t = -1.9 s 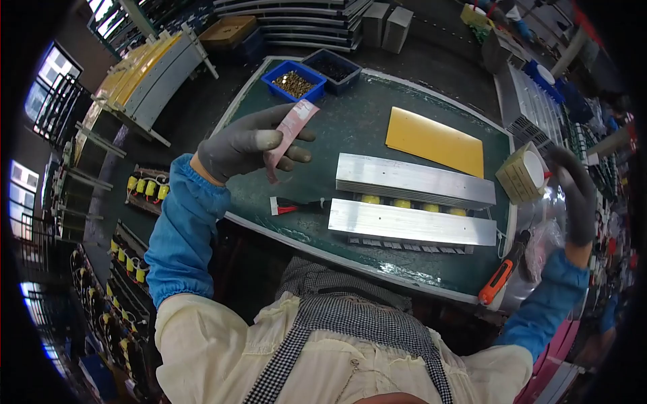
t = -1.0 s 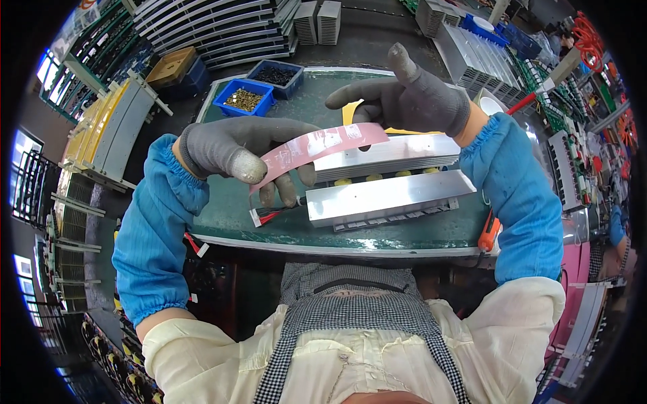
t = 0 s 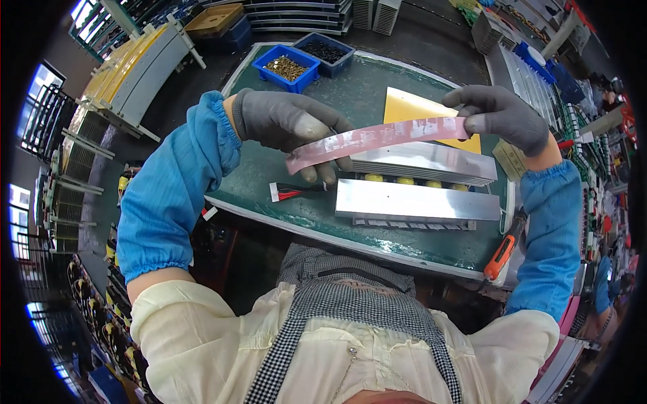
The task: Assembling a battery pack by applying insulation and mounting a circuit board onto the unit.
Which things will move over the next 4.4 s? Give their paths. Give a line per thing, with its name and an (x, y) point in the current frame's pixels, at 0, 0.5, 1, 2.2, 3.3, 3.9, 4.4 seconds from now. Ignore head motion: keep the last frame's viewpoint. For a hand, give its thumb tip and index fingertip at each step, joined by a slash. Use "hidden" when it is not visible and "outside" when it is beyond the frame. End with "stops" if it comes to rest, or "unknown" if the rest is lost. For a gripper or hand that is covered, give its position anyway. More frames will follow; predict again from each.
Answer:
pink insulation strip: (376, 136) (383, 139) (395, 131) (419, 140) (417, 146) hidden hidden
left hand: (321, 128)/(351, 141) (300, 167)/(338, 146) (313, 154)/(335, 137) (350, 130)/(364, 128) (350, 132)/(368, 137) (344, 150)/(345, 120) (352, 158)/(351, 136)
right hand: (471, 128)/(446, 101) (476, 128)/(450, 99) (480, 125)/(458, 98) (475, 148)/(467, 147) (487, 155)/(475, 155) (477, 191)/(476, 123) (476, 183)/(478, 128)

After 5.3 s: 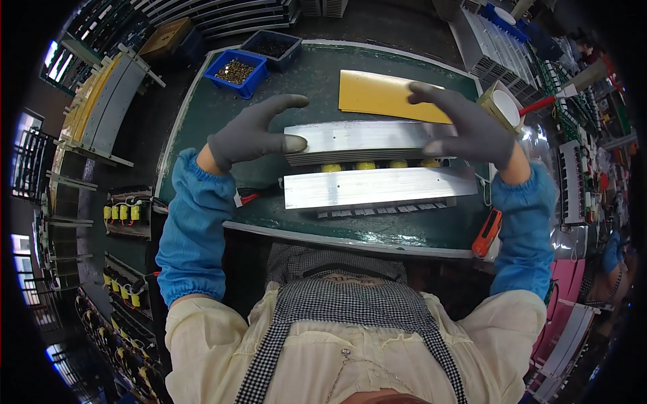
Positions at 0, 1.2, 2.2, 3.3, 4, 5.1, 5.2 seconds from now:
yellow insulation sheet: (392, 98) (392, 98) (392, 98) (392, 98) (403, 90) (447, 34) (463, 20)
right hand: (427, 152)/(415, 80) (447, 153)/(442, 98) (453, 160)/(453, 106) (456, 112)/(455, 84) (454, 97)/(455, 74) (484, 66)/(484, 63) (503, 68)/(504, 63)

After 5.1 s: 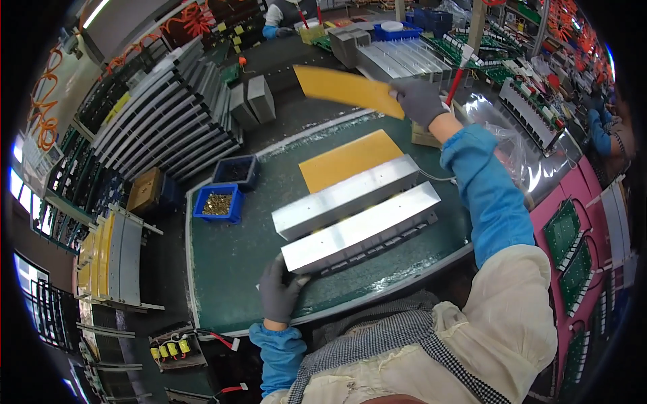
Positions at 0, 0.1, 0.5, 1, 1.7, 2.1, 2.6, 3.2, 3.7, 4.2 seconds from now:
yellow insulation sheet: (351, 89) (352, 74) (374, 157) (375, 206) (363, 209) (357, 204) (358, 210) stops
left hand: (310, 276)/(287, 253) (308, 278)/(283, 253) (254, 271)/(236, 251) (244, 238)/(233, 222) (279, 231)/(264, 210) (283, 216)/(263, 193) (289, 217)/(270, 196) (290, 215)/(274, 195) stops
right hand: (393, 91)/(392, 88) (404, 84)/(403, 79) (466, 152)/(464, 139) (439, 194)/(441, 178) (434, 205)/(431, 183) (435, 203)/(432, 182) (422, 172)/(421, 163) (422, 175)/(421, 172) (428, 175)/(426, 172) (427, 173)/(426, 169)

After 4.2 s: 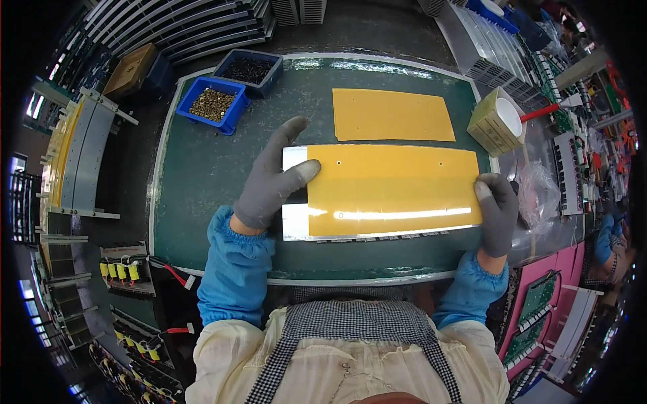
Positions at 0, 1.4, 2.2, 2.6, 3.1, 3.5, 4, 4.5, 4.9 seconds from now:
small black screw: hidden hidden hidden hidden hidden (352, 146) (341, 161) stops
left hand: (315, 167)/(299, 122) (250, 72)/(250, 68) (234, 67)/(252, 70) (234, 99)/(265, 112) (239, 106)/(253, 121) (259, 120)/(272, 109) (262, 115)/(272, 103) (258, 109)/(280, 115) (251, 108)/(278, 121)
right hand: (480, 186)/(479, 180) (504, 215)/(508, 203) (517, 182)/(515, 159) (263, 116)/(233, 81) (246, 120)/(228, 98) (359, 138)/(350, 112) (347, 151)/(343, 136) (347, 165)/(339, 153) (271, 136)/(249, 113)

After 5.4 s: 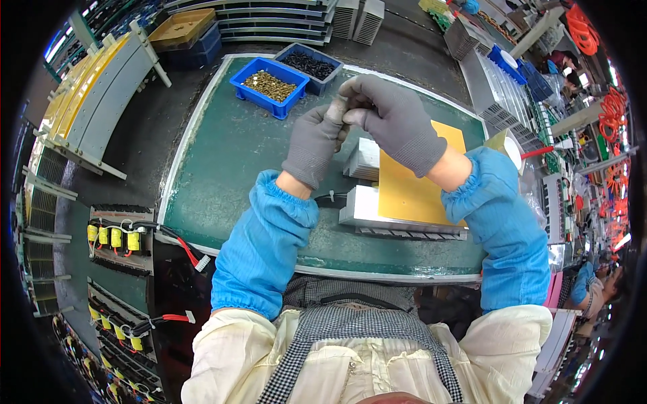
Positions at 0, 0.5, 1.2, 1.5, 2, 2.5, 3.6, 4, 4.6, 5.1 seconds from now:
small black screw: hidden hidden hidden hidden hidden hidden hidden hidden (420, 185) (403, 201)
left hand: (337, 98)/(345, 121) (306, 112)/(314, 103) (307, 105)/(312, 99) (320, 99)/(334, 107) (319, 96)/(336, 107) (333, 109)/(348, 111) (335, 91)/(348, 106) (316, 105)/(330, 113) (341, 243)/(339, 129) (352, 234)/(340, 121)
right hand: (352, 114)/(343, 89) (475, 168)/(475, 154) (468, 169)/(469, 162) (471, 174)/(474, 170) (379, 132)/(361, 102) (375, 105)/(372, 82) (365, 104)/(354, 83) (335, 122)/(337, 108) (426, 185)/(420, 170) (406, 208)/(404, 187)

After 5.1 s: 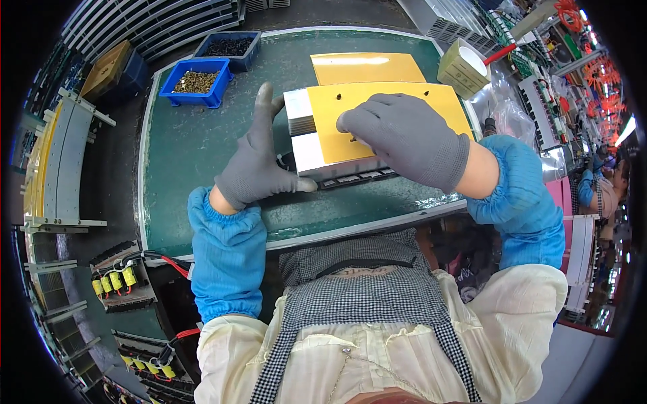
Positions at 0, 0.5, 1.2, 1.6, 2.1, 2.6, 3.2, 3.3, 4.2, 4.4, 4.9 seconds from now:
green circuit board: hidden hidden hidden hidden hidden hidden (565, 61) (565, 61) (528, 30) (544, 42) hidden
right hand: (360, 146)/(347, 124) (356, 152)/(344, 138) (373, 118)/(361, 101) (449, 117)/(455, 105) (438, 124)/(447, 114) (435, 135)/(442, 122) (530, 52)/(523, 52) (530, 65)/(524, 64) (499, 42)/(497, 44) (510, 47)/(511, 49) (562, 132)/(562, 124)

